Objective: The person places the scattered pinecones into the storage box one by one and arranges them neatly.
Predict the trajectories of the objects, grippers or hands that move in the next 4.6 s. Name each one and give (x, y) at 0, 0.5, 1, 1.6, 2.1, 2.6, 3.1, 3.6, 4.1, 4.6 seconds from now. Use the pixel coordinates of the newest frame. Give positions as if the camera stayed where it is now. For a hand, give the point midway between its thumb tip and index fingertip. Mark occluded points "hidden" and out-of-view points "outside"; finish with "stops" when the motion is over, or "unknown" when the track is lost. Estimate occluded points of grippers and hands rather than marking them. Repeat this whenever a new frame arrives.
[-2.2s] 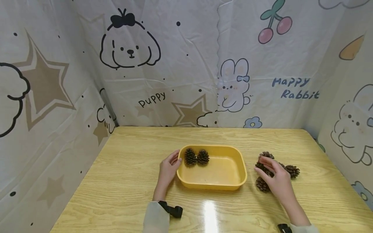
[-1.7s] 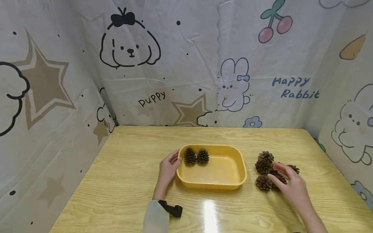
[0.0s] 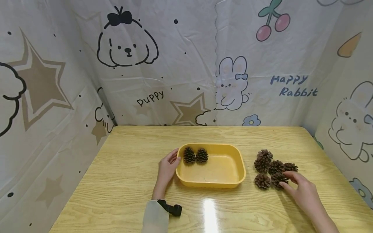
brown pinecone: (279, 181) (280, 176) (276, 172) (266, 167) (254, 162) (244, 159) (233, 156) (225, 156) (219, 154) (216, 156)
right hand: (279, 176) (280, 174) (278, 170) (268, 166) (256, 160) (246, 158) (235, 155) (226, 154) (220, 152) (216, 152)

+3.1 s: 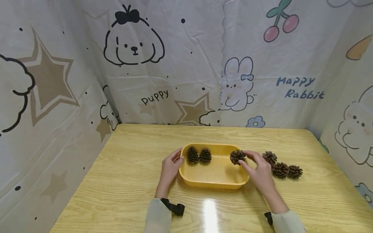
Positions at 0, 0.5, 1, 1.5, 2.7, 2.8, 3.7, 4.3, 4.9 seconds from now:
brown pinecone: (238, 157) (229, 156) (223, 155) (220, 156) (218, 159) stops
right hand: (240, 156) (230, 154) (224, 153) (220, 153) (217, 155) (216, 155) (217, 155) (218, 152) (228, 154)

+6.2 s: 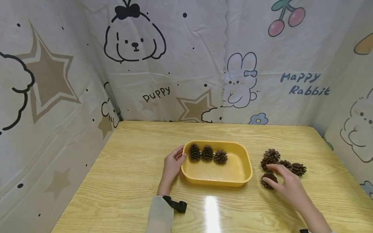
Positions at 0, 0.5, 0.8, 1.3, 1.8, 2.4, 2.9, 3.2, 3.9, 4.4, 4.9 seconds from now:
brown pinecone: (269, 181) (269, 181) (269, 180) (268, 180) (268, 178) (268, 174) (264, 171) (261, 168) (250, 160) (240, 156) (236, 154)
right hand: (261, 170) (266, 175) (268, 177) (268, 178) (267, 176) (270, 173) (267, 170) (263, 166) (253, 159) (242, 155) (238, 153)

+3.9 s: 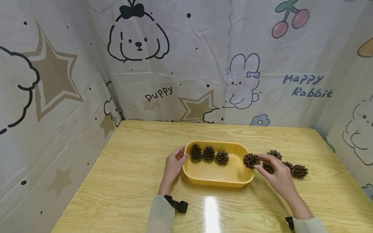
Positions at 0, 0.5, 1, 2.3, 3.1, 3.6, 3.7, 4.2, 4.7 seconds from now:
brown pinecone: (252, 161) (242, 157) (238, 155) (235, 156) (232, 157) stops
right hand: (255, 160) (244, 156) (240, 153) (234, 154) stops

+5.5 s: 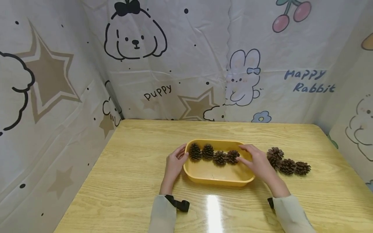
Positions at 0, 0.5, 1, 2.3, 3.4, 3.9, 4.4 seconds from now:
right hand: (236, 151) (247, 151) (259, 151) (297, 156) (299, 164) (299, 164) (303, 161)

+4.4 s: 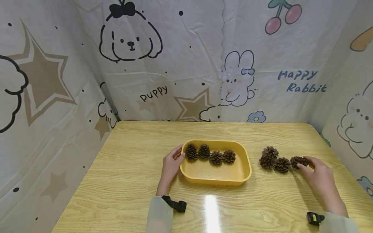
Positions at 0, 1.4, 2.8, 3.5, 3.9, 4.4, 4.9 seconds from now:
brown pinecone: (299, 162) (293, 153) (276, 153) (261, 153) (253, 154) (244, 155) (232, 156)
right hand: (297, 159) (294, 151) (275, 150) (261, 151) (253, 152) (245, 154) (234, 155)

